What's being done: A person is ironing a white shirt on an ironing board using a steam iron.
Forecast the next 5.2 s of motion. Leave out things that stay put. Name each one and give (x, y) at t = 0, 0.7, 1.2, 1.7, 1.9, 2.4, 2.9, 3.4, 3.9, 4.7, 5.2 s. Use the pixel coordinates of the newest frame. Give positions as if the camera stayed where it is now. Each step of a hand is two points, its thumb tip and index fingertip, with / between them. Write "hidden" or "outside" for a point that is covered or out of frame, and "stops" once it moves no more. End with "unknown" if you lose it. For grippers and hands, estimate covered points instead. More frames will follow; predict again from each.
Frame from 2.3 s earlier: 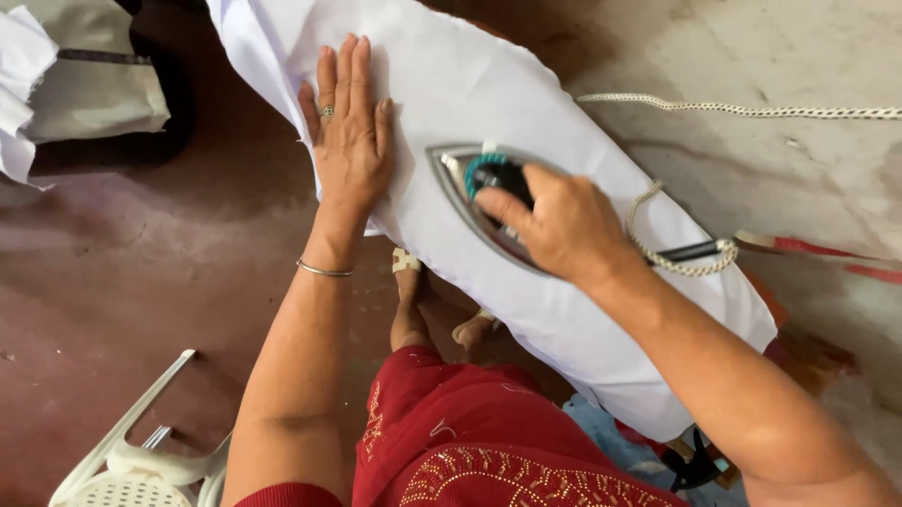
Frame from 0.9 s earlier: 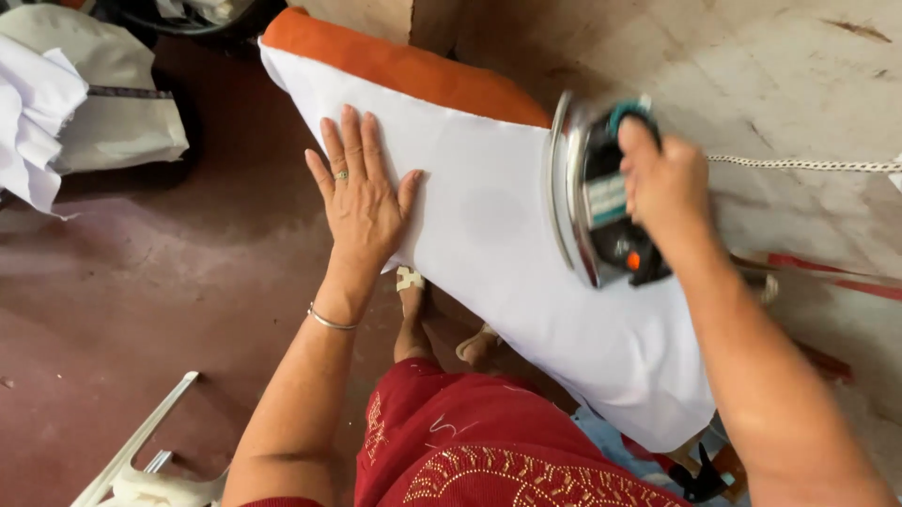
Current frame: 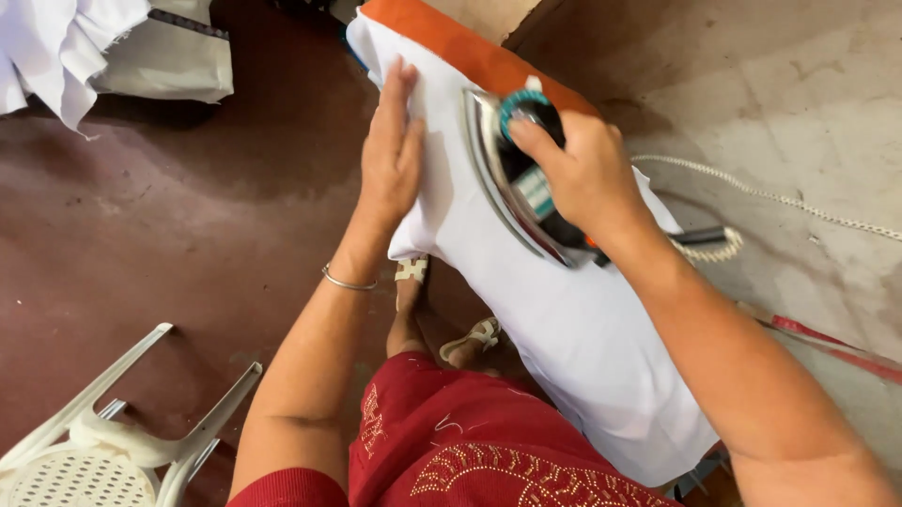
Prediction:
black and teal steam iron: (533, 176) (629, 262) (551, 278) (719, 402) (757, 440) (671, 441) (581, 292) (647, 242) (623, 252) (654, 330) (649, 341)
white shirt: (536, 268) (536, 268) (536, 268) (596, 268) (585, 252) (575, 244) (558, 220) (707, 238) (538, 244) (566, 283) (561, 264)
left hand: (422, 123)/(405, 67) (461, 120)/(444, 75) (474, 144)/(456, 89) (582, 286)/(586, 212) (644, 261)/(657, 192) (523, 142)/(488, 74) (516, 25)/outside (614, 309)/(666, 248) (633, 242)/(619, 265) (675, 328)/(676, 331) (544, 235)/(547, 206)
right hand: (524, 126)/(560, 159) (634, 232)/(659, 268) (501, 285)/(537, 290) (724, 389)/(732, 426) (772, 437)/(779, 476) (679, 442)/(688, 470) (574, 271)/(579, 304) (652, 331)/(654, 322) (674, 452)/(675, 476) (818, 418)/(808, 412) (653, 330)/(663, 344)

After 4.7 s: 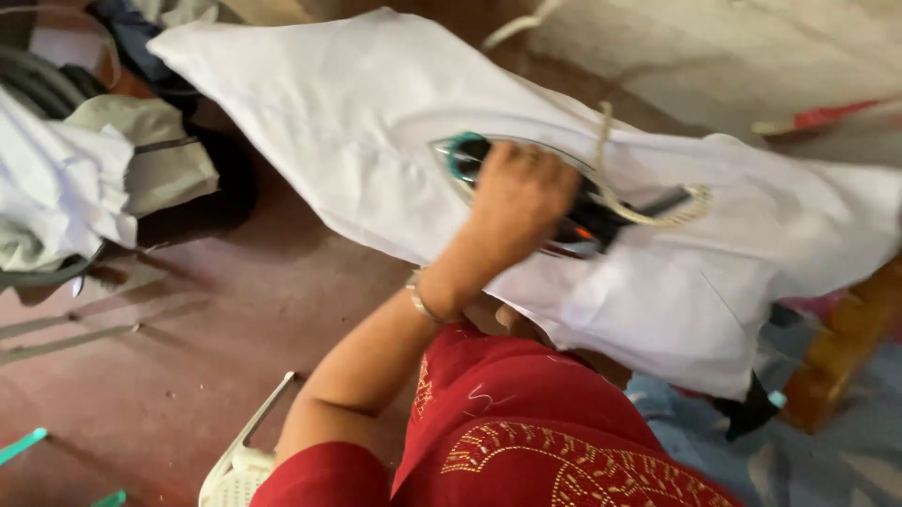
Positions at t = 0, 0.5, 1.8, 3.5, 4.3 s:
black and teal steam iron: (533, 193) (525, 205) (394, 160) (419, 182) (531, 236)
white shirt: (521, 197) (479, 179) stops
left hand: (554, 181)/(557, 183) (386, 155)/(381, 129) (258, 67)/(226, 42) (331, 83)/(334, 82) (399, 137)/(372, 82)
right hand: (856, 210)/(846, 209) (515, 192)/(548, 203) (384, 146)/(425, 163) (399, 163)/(447, 180) (518, 228)/(570, 249)

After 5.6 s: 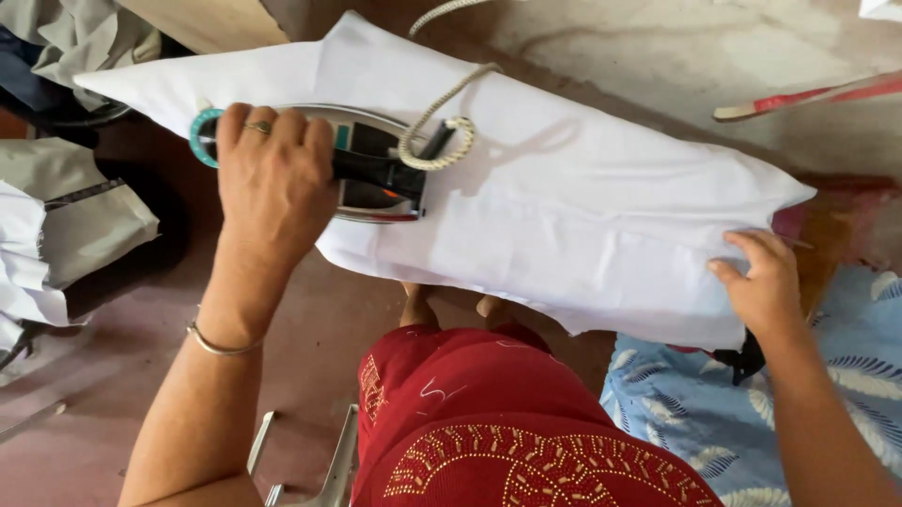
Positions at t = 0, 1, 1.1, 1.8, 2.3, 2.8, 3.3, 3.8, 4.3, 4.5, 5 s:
black and teal steam iron: (331, 159) (492, 150) (502, 147) (563, 183) (428, 141) (515, 162) (390, 143) (371, 142) (393, 139) (408, 144) (236, 123)
white shirt: (493, 190) (477, 182) (469, 179) (464, 188) (464, 188) (454, 179) (470, 172) (444, 171) (463, 175) stops
left hand: (304, 147)/(309, 158) (488, 129)/(501, 133) (496, 128)/(514, 134) (303, 135)/(247, 89) (259, 115)/(190, 84) (209, 116)/(211, 103) (217, 107)/(224, 123) (183, 105)/(196, 121) (249, 120)/(244, 96) (255, 138)/(239, 78) (245, 163)/(131, 43)
right hand: (712, 256)/(722, 231) (844, 164)/(853, 139) (748, 156)/(752, 130) (557, 176)/(587, 185) (422, 136)/(476, 137) (517, 157)/(563, 156) (383, 139)/(434, 136) (358, 134)/(400, 134) (391, 138)/(431, 136) (409, 150)/(450, 146) (210, 111)/(260, 110)

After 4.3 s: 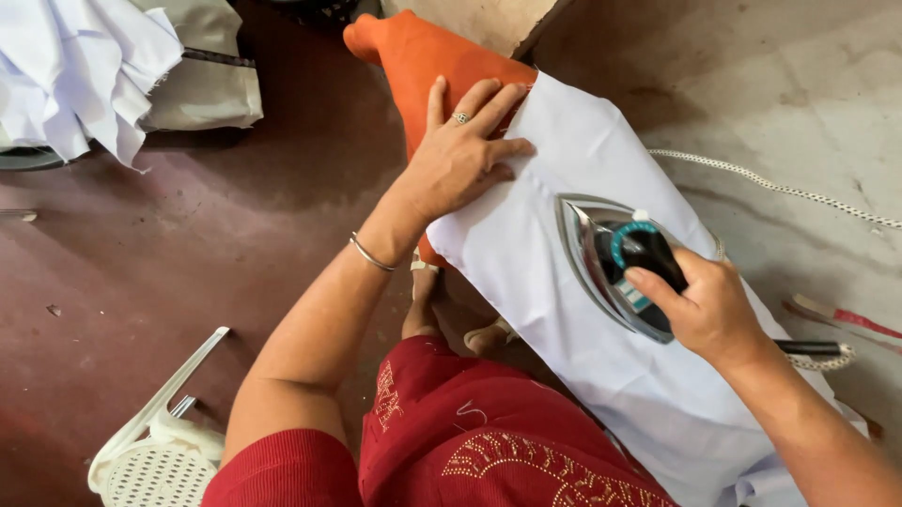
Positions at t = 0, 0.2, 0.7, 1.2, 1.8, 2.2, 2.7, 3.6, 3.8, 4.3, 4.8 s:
black and teal steam iron: (627, 265) (630, 272) (541, 195) (605, 256) (568, 247) (660, 362) (488, 240) (656, 313) (619, 273) (542, 212) (544, 208)
white shirt: (627, 296) (627, 296) (627, 296) (627, 296) (617, 309) (613, 331) (630, 303) (630, 303) (640, 305) (640, 296) (640, 296)
left hand: (509, 167)/(526, 151) (509, 187)/(529, 134) (486, 200)/(472, 57) (488, 189)/(455, 51) (445, 239)/(446, 241) (402, 225)/(400, 229) (354, 181)/(359, 178) (508, 162)/(491, 146) (490, 155)/(484, 150) (450, 143)/(447, 139) (481, 138)/(491, 122)
right hand: (636, 270)/(659, 283) (636, 282)/(665, 297) (539, 182)/(559, 192) (613, 259)/(637, 270) (557, 218)/(613, 257) (664, 345)/(689, 390) (464, 214)/(514, 244) (670, 315)/(696, 338) (631, 278)/(651, 288) (526, 205)/(580, 226) (525, 180)/(557, 206)

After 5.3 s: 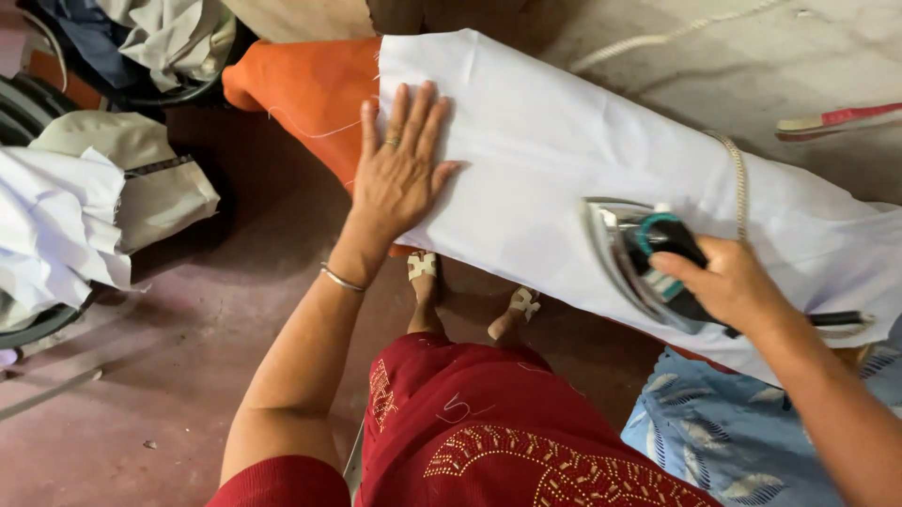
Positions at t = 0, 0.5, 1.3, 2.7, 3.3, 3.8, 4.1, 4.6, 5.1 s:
black and teal steam iron: (655, 265) (496, 243) (671, 274) (498, 169) (747, 281) (647, 240) (530, 175) (753, 279) (568, 217)
white shirt: (606, 197) (606, 197) (608, 196) (656, 203) (656, 203) (656, 203) (656, 203) (622, 211) (546, 184)
left hand: (465, 163)/(443, 96) (439, 139)/(427, 76) (479, 147)/(460, 75) (352, 110)/(342, 73) (478, 122)/(446, 54) (445, 114)/(432, 55) (371, 65)/(368, 51) (385, 63)/(371, 77) (202, 60)/(189, 79)
right hand: (657, 257)/(678, 277) (439, 272)/(489, 270) (679, 270)/(698, 288) (450, 167)/(474, 173) (757, 248)/(751, 274) (647, 211)/(644, 220) (484, 150)/(493, 168) (757, 234)/(744, 258) (517, 209)/(532, 233)

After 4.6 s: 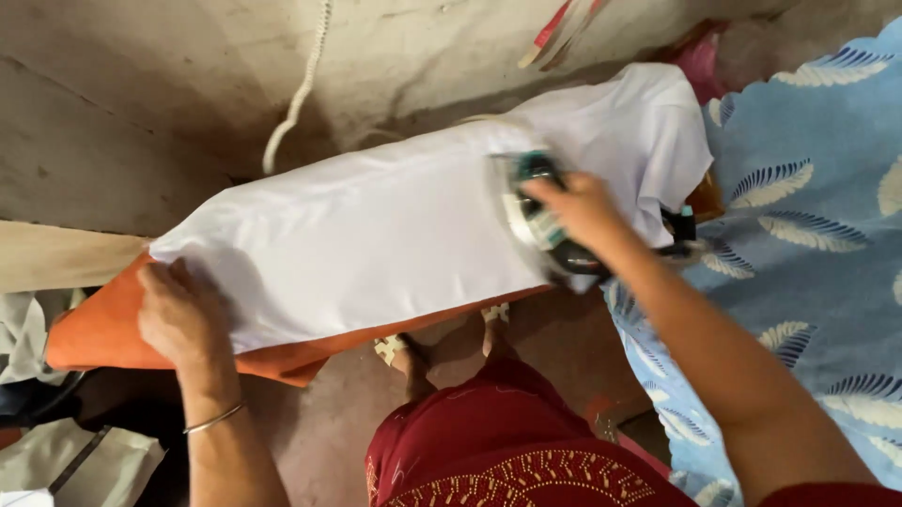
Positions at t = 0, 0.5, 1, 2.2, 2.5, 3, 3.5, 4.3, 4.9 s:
black and teal steam iron: (545, 218) (361, 287) (382, 275) (361, 313) (547, 237) (459, 254) (361, 260) (661, 171) (533, 187)
white shirt: (444, 225) (390, 240) (389, 223) (389, 223) (389, 223) (389, 223) (389, 223) (413, 242) (356, 255)
left hand: (169, 265)/(167, 281) (28, 366)/(29, 387) (151, 313)/(97, 310) (169, 355)/(121, 366) (251, 271)/(192, 266) (241, 280)/(185, 272) (258, 355)/(255, 358) (365, 389)/(342, 364) (441, 320)/(400, 286)
right hand: (518, 188)/(531, 207) (313, 314)/(348, 318) (343, 297)/(371, 301) (314, 366)/(361, 340) (531, 241)/(559, 245) (436, 269)/(480, 257) (310, 295)/(357, 277) (631, 164)/(671, 164) (504, 179)/(540, 173)

